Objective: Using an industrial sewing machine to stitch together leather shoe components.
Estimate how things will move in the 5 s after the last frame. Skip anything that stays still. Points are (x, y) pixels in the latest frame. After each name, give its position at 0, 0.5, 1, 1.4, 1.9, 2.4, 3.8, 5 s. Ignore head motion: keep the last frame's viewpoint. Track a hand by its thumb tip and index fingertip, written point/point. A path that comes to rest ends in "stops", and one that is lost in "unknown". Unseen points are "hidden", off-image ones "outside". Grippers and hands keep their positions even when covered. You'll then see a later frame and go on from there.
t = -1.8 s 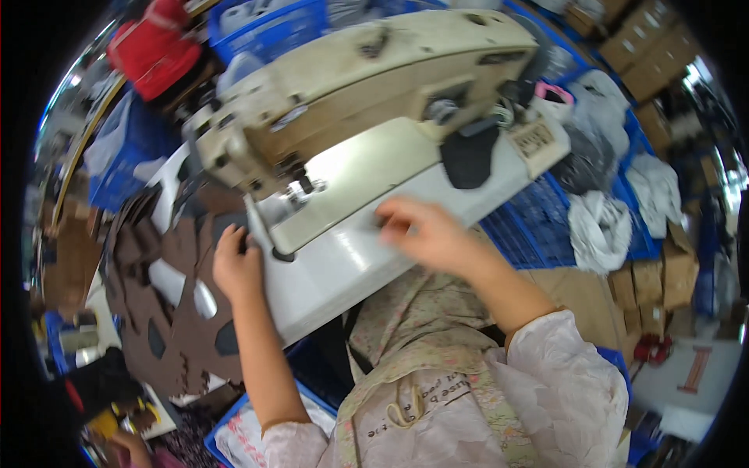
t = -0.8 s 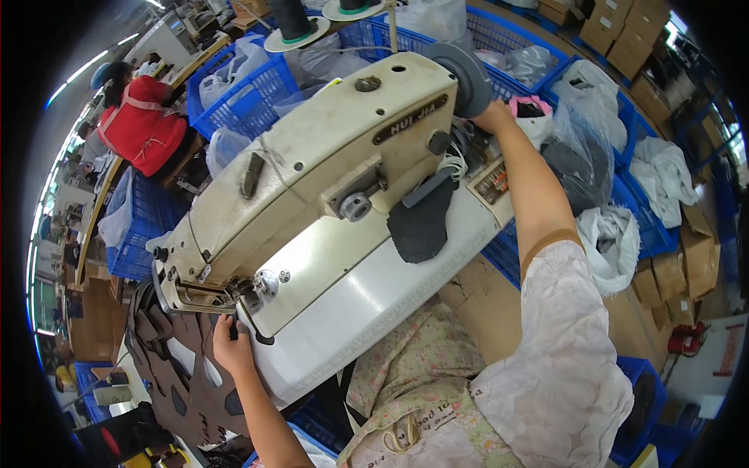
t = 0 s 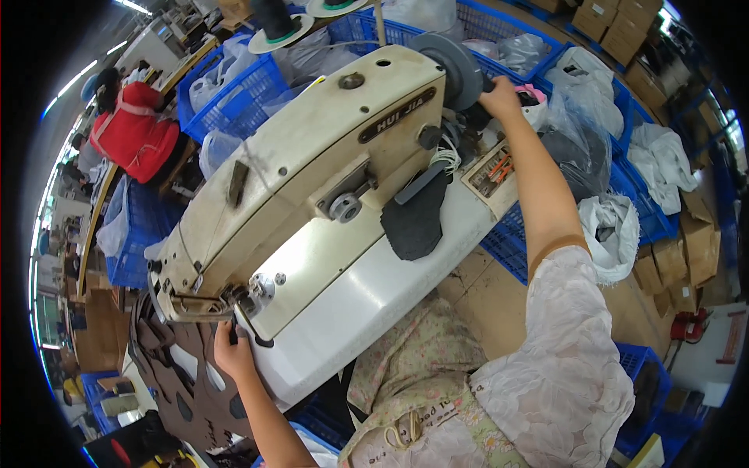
brown leather shoe upper: (197, 363) (152, 355) (222, 429) (334, 411) (349, 362) (340, 362) (334, 366) (321, 359)
black fabric shoe panel: (413, 225) (370, 259) (221, 354) (377, 312) (400, 279) (325, 277) (322, 276) (317, 270)
gray sewing machine handwheel: (449, 70) (428, 88) (428, 88) (428, 88) (428, 88) (428, 88) hidden hidden
left hand: (237, 328)/(228, 323) (178, 385)/(173, 380) (263, 416)/(241, 408) (264, 396)/(240, 378) (291, 327)/(276, 317) (289, 320)/(269, 303) (298, 323)/(278, 301) unknown
right hand: (467, 92)/(495, 80) (342, 329)/(314, 309) (227, 410)/(234, 400) (330, 363)/(350, 350) (353, 298)/(363, 295) (309, 321)/(300, 305) (315, 325)/(298, 305) (305, 316)/(289, 301)

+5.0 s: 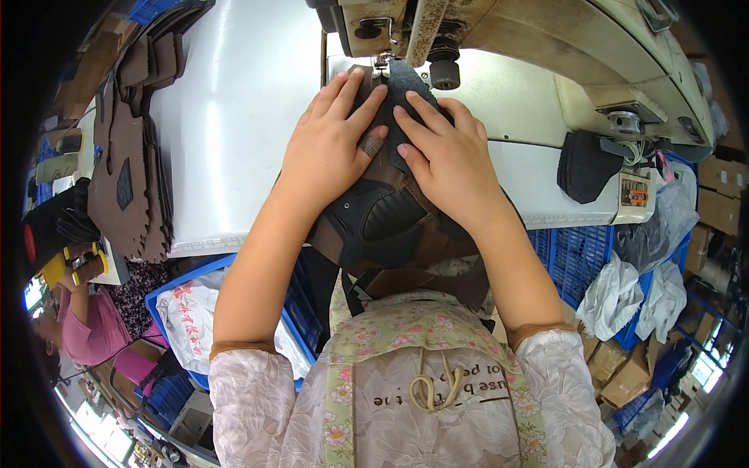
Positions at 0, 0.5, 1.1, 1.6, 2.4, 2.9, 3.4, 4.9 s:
brown leather shoe upper: (386, 213) (389, 214) (389, 213) (389, 213) (388, 210) (386, 214) (388, 205) (388, 174)
black fabric shoe panel: (412, 105) (418, 109) (417, 113) (416, 116) (416, 114) (418, 112) (416, 105) (416, 84)

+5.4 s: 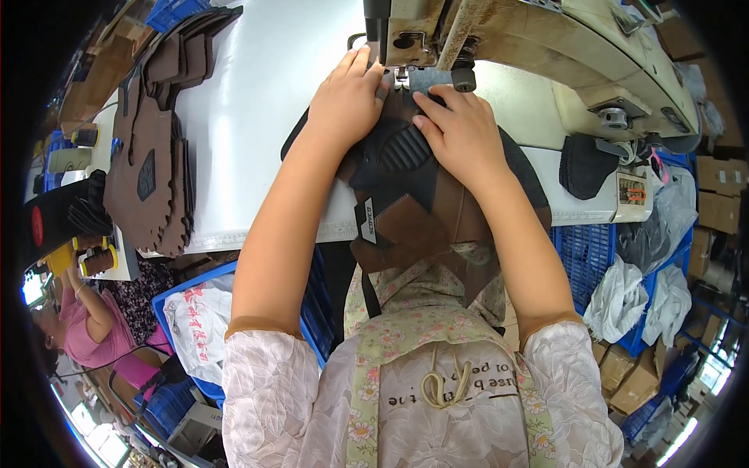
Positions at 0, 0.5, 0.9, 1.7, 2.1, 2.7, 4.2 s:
brown leather shoe upper: (406, 166) (406, 156) (406, 150) (404, 146) (405, 152) (364, 154) (328, 128)
black fabric shoe panel: (433, 84) (432, 80) (431, 76) (431, 75) (432, 82) (427, 81) (462, 77)
left hand: (382, 84)/(379, 65) (374, 78)/(376, 52) (371, 74)/(373, 47) (375, 72)/(377, 46) (350, 84)/(339, 69) (298, 86)/(302, 57) (411, 162)/(410, 118)
right hand: (418, 121)/(421, 99) (418, 105)/(420, 92) (417, 97)/(420, 85) (419, 95)/(421, 83) (420, 91)/(419, 75) (413, 111)/(415, 90) (429, 110)/(417, 97)

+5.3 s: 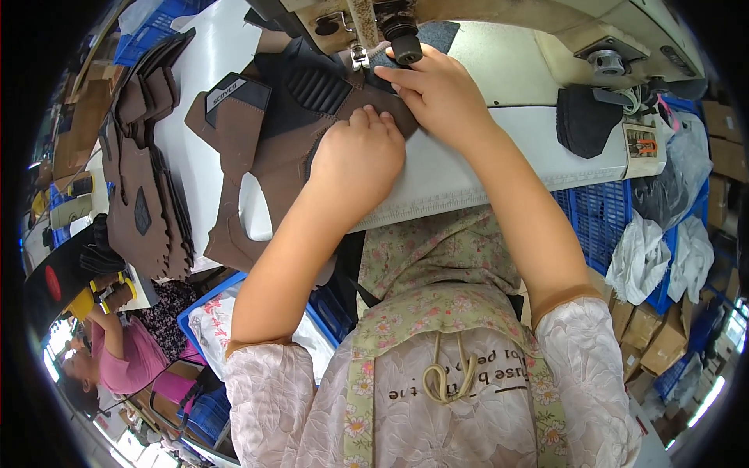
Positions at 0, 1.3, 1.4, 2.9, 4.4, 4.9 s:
black fabric shoe panel: (424, 44) (421, 44) (420, 44) (397, 60) stops
left hand: (376, 147)/(381, 116) (385, 144)/(387, 114) (385, 144)/(387, 115) (394, 126)/(392, 116) (399, 112)/(394, 107) (396, 127)/(397, 99)
right hand: (400, 87)/(384, 76) (404, 80)/(382, 68) (404, 80)/(380, 66) (399, 74)/(402, 63) (408, 71)/(411, 64) (407, 71)/(409, 64)

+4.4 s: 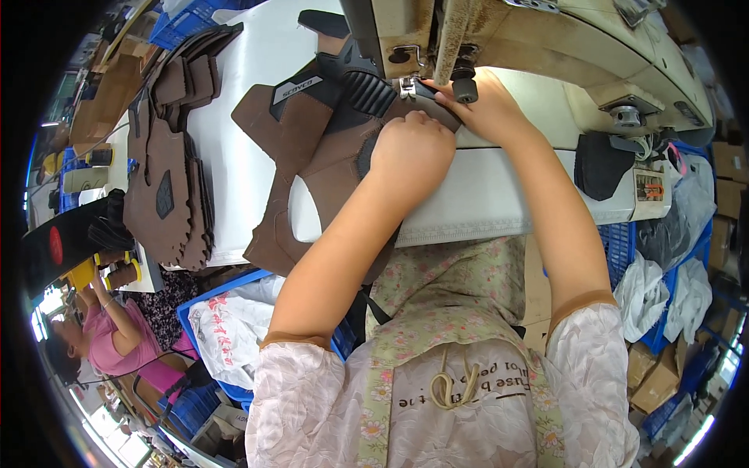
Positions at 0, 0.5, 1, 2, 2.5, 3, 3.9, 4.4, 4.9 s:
brown leather shoe upper: (331, 131) (329, 134) (333, 126) (304, 99) (307, 96) (301, 102) (304, 104) (302, 105) (296, 101)
black fabric shoe panel: (433, 91) (431, 90) (433, 92) (469, 86) (438, 113) (421, 126) (450, 101) (445, 105) (442, 110)
left hand: (434, 141)/(429, 136) (428, 154)/(433, 128) (314, 212)/(342, 171) (215, 135)/(240, 106) (364, 143)/(396, 97) (358, 145)/(390, 113) (366, 137)/(398, 107) stops
right hand: (444, 103)/(447, 96) (443, 102)/(445, 96) (437, 103)/(436, 89) (421, 113)/(420, 89) (434, 125)/(429, 93) (449, 144)/(421, 116) (444, 128)/(422, 108) stops

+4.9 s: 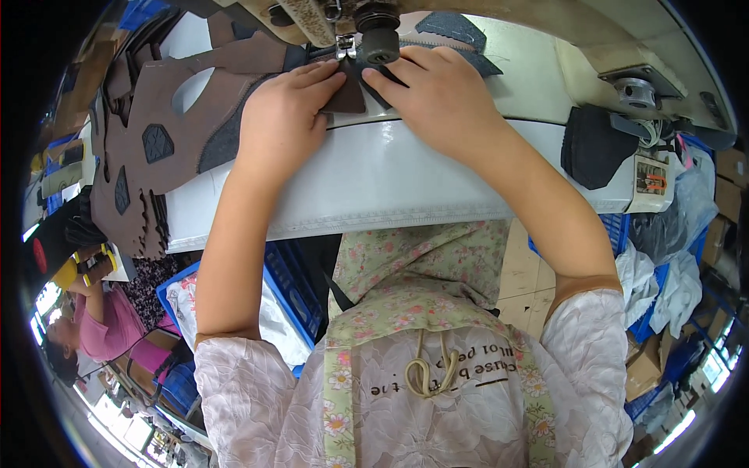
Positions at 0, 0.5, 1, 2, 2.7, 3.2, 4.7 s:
brown leather shoe upper: (222, 82) (225, 87) (221, 86) (221, 73) (220, 55) (219, 54) (213, 51)
black fabric shoe panel: (396, 73) (396, 75) (398, 81) (400, 68) (402, 54) (403, 51) (411, 50)
left hand: (306, 109)/(341, 72) (311, 118)/(345, 79) (318, 111)/(347, 77) (310, 112)/(337, 87) (307, 88)/(329, 69) (303, 91)/(331, 68) (310, 85)/(335, 68)
right hand: (396, 94)/(375, 74) (401, 97)/(378, 75) (412, 97)/(383, 76) (423, 112)/(400, 100) (405, 100)/(385, 85) (394, 96)/(395, 87) (395, 89)/(375, 80)

